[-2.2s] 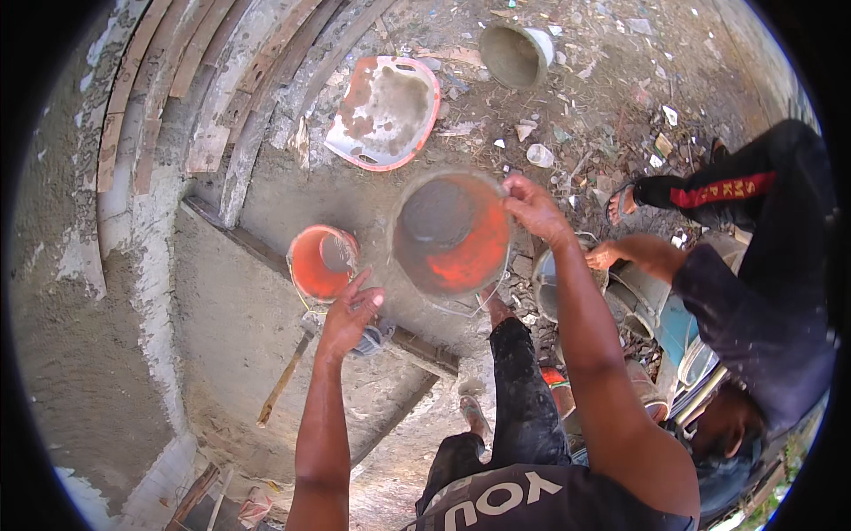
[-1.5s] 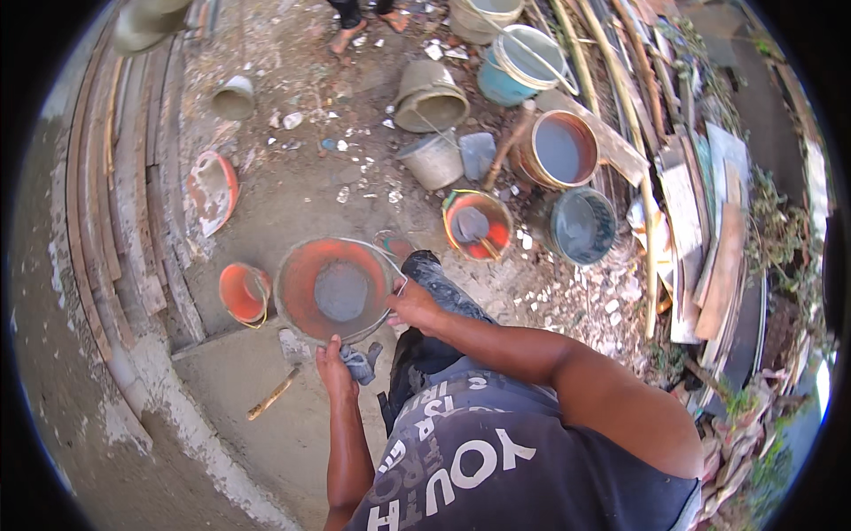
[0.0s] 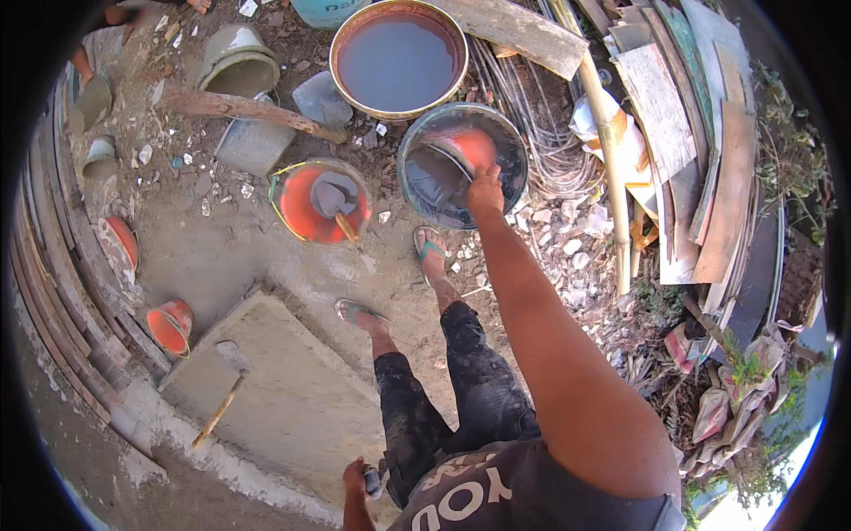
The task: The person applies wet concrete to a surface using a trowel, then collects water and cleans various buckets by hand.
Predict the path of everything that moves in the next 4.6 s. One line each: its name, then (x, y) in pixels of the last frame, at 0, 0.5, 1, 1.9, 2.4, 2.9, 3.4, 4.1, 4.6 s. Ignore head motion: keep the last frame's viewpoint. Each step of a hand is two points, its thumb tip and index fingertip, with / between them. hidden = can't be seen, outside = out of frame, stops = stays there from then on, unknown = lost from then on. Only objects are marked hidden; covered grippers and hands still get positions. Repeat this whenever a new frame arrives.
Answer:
small orange bucket with wire handle: (455, 159) (456, 161) (458, 162) (493, 253) (494, 316) (477, 324) (463, 305) (200, 234) (116, 196)
orange bucket with yellow handle: (323, 202) (323, 202) (323, 202) (323, 202) (323, 202) (352, 205) (311, 214) (145, 349) (113, 372)
trowel with wooden handle: (339, 208) (339, 208) (339, 208) (339, 208) (339, 208) (353, 210) (334, 210) (148, 326) (114, 357)
gray-blue rag: (374, 479) (359, 477) (335, 477) (236, 380) (280, 256) (306, 243) (303, 261) (160, 365) (124, 395)
left hand: (359, 456)/(365, 461) (344, 456)/(350, 461) (319, 455)/(325, 459) (238, 359)/(241, 359) (283, 237)/(267, 225) (310, 218)/(307, 217) (294, 238)/(285, 228) (138, 354)/(146, 349) (112, 389)/(118, 389)
right hand: (477, 183)/(481, 172) (492, 168)/(497, 164) (484, 167)/(498, 172) (581, 290)/(568, 302) (523, 347)/(520, 353) (519, 343)/(504, 352) (501, 324)/(486, 333) (166, 212)/(184, 230) (90, 183)/(110, 186)

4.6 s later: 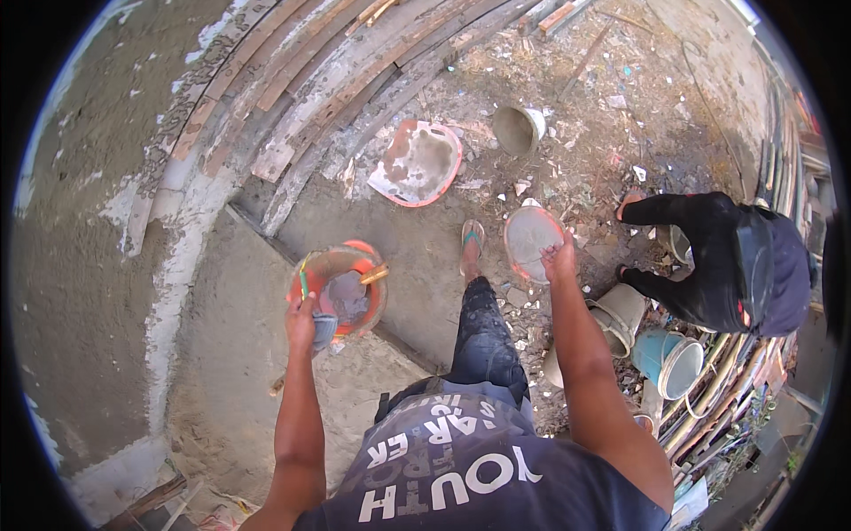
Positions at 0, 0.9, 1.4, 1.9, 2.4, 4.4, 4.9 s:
small orange bucket with wire handle: (535, 244) (491, 185) stops
orange bucket with yellow handle: (336, 291) (345, 188) (353, 165) (396, 135) (399, 143) stops
trowel with wooden handle: (356, 284) (359, 182) (368, 164) (410, 136) (414, 141) (417, 141) (436, 118)
gray-blue rag: (322, 329) (317, 226) (341, 196) (374, 161) (395, 223) (503, 208) (504, 200)
shallow orange and white plastic basin: (418, 163) (420, 164) (488, 90) (526, 71) stops
left hand: (311, 295)/(315, 306) (305, 208)/(308, 217) (337, 178)/(335, 189) (379, 138)/(379, 148) (368, 209)/(363, 206) (416, 153)/(414, 140) (437, 111)/(437, 110)
right hand: (569, 232)/(551, 245) (450, 178)/(464, 182) (501, 96)/(505, 104) (437, 189)/(437, 195) (388, 220)/(395, 216) (507, 202)/(506, 207) (516, 198)/(516, 199)

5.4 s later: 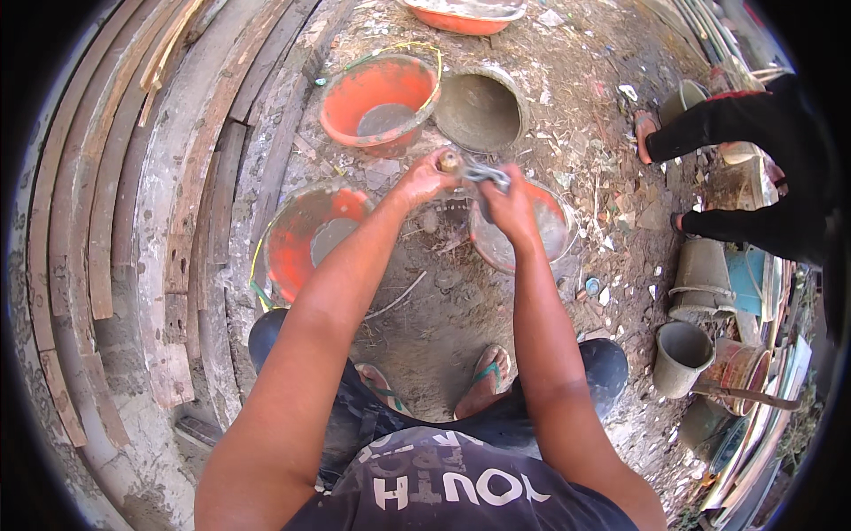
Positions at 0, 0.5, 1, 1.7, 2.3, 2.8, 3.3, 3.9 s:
orange bucket with yellow handle: (323, 243) (323, 243) (337, 249) (331, 228) (339, 220) (342, 217) (326, 211) (315, 224)
trowel with wooden handle: (459, 169) (406, 168) (357, 210) stops
gray-blue rag: (487, 179) (445, 156) (517, 225) (475, 209) (368, 263) (562, 220) (315, 260) (424, 189)
left hand: (467, 176)/(466, 159) (430, 148)/(420, 142) (305, 228)/(300, 232) (282, 208)/(267, 203) (292, 238)/(296, 242) (320, 254)/(323, 257) (301, 241)/(285, 228) (281, 230)/(266, 205)
right hand: (487, 184)/(497, 176) (453, 161)/(449, 141) (540, 207)/(529, 208) (475, 214)/(481, 202) (382, 262)/(377, 246) (559, 210)/(558, 210) (327, 267)/(325, 237) (463, 195)/(452, 181)

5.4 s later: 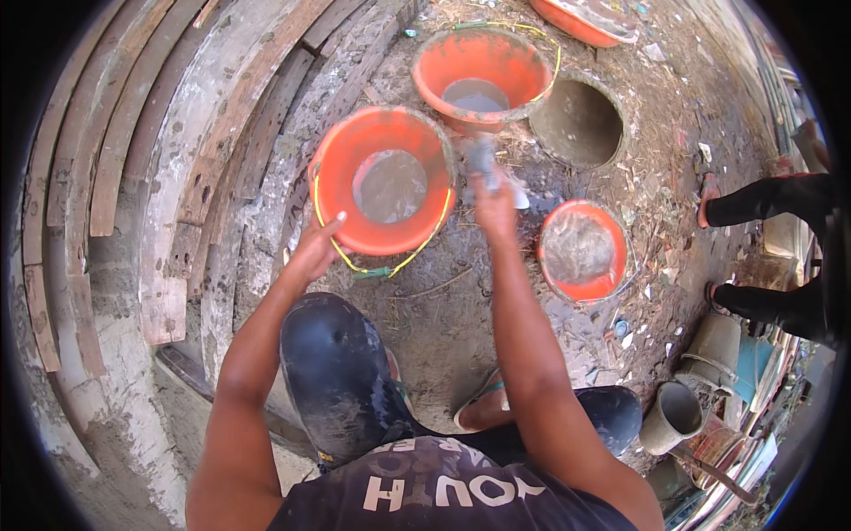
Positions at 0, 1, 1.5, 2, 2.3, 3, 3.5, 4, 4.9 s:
orange bucket with yellow handle: (384, 181) (352, 205) (381, 200) (382, 202) (387, 192) (408, 190) (417, 184) (401, 187) (89, 81)
gray-blue rag: (481, 161) (575, 237) (458, 189) (544, 231) (574, 238) (379, 208) (382, 189) (384, 171) (504, 261)
left hand: (333, 220)/(329, 209) (297, 207)/(282, 186) (340, 174)/(334, 152) (332, 185)/(325, 166) (334, 178)/(325, 162) (355, 172)/(349, 155) (357, 173)/(353, 164) (346, 172)/(341, 157) (152, 141)/(146, 161)
right hand: (481, 182)/(493, 174) (577, 222)/(565, 214) (441, 203)/(463, 183) (536, 246)/(534, 247) (571, 238)/(563, 228) (380, 218)/(383, 201) (386, 160)/(395, 155) (395, 181)/(395, 172) (513, 267)/(522, 246)

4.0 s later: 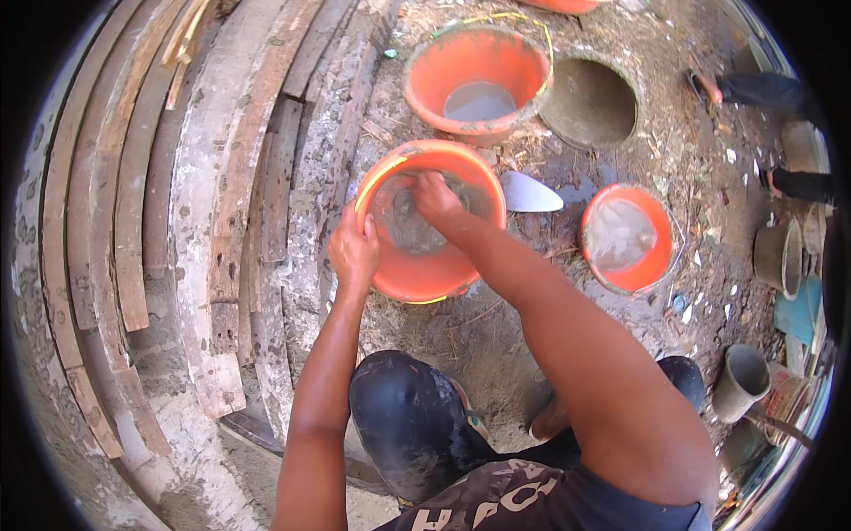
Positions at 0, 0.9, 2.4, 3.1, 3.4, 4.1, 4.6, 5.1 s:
orange bucket with yellow handle: (429, 220) (103, 197) (419, 269) (382, 194) (355, 238) (459, 13) stops
orange bucket with yellow handle: (477, 84) (477, 84) (477, 84) (477, 84) (477, 84) (467, 82) (417, 121) (409, 188)
gray-blue rag: (410, 199) (554, 270) (626, 212) (435, 240) (496, 225) (521, 289) (522, 285) (634, 229)
left hand: (369, 215)/(360, 200) (151, 251)/(150, 275) (380, 292)/(385, 283) (373, 264)/(388, 251) (335, 286)/(341, 274) (425, 34)/(399, 35) (351, 156)/(340, 127) (362, 208)/(349, 179)
right hand: (423, 207)/(420, 197) (565, 275)/(569, 250) (613, 216)/(622, 213) (446, 239)/(453, 214) (497, 239)/(502, 224) (527, 296)/(529, 285) (531, 293)/(531, 284) (633, 219)/(632, 214)

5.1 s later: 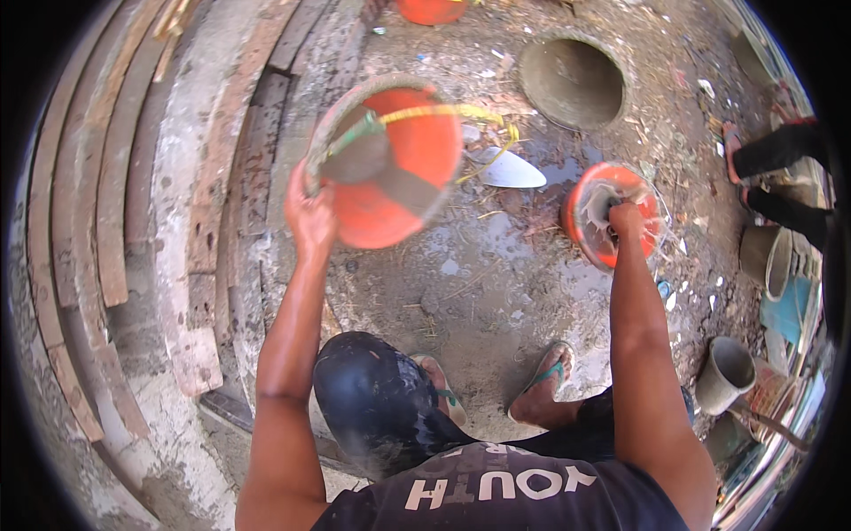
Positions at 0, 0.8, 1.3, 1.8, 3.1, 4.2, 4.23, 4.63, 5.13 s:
orange bucket with yellow handle: (384, 162) (410, 188) (408, 177) (403, 171) (387, 189) (385, 187) (385, 188) (377, 165) (387, 211)
gray-blue rag: (614, 212) (407, 258) (602, 210) (405, 238) (376, 124) (427, 240) (414, 247) (446, 210) (604, 197)
left hand: (335, 180)/(323, 152) (348, 166)/(345, 151) (353, 162)/(349, 147) (344, 158)/(324, 141) (336, 193)/(335, 173) (333, 169)/(325, 146) (333, 169)/(326, 146) (312, 163)/(310, 151) (337, 189)/(336, 165)
right hand: (613, 202)/(613, 198) (433, 265)/(412, 252) (615, 192)/(611, 188) (426, 246)/(414, 235) (380, 136)/(383, 106) (442, 237)/(437, 216) (436, 246)/(424, 230) (428, 230)/(430, 208) (589, 203)/(595, 194)

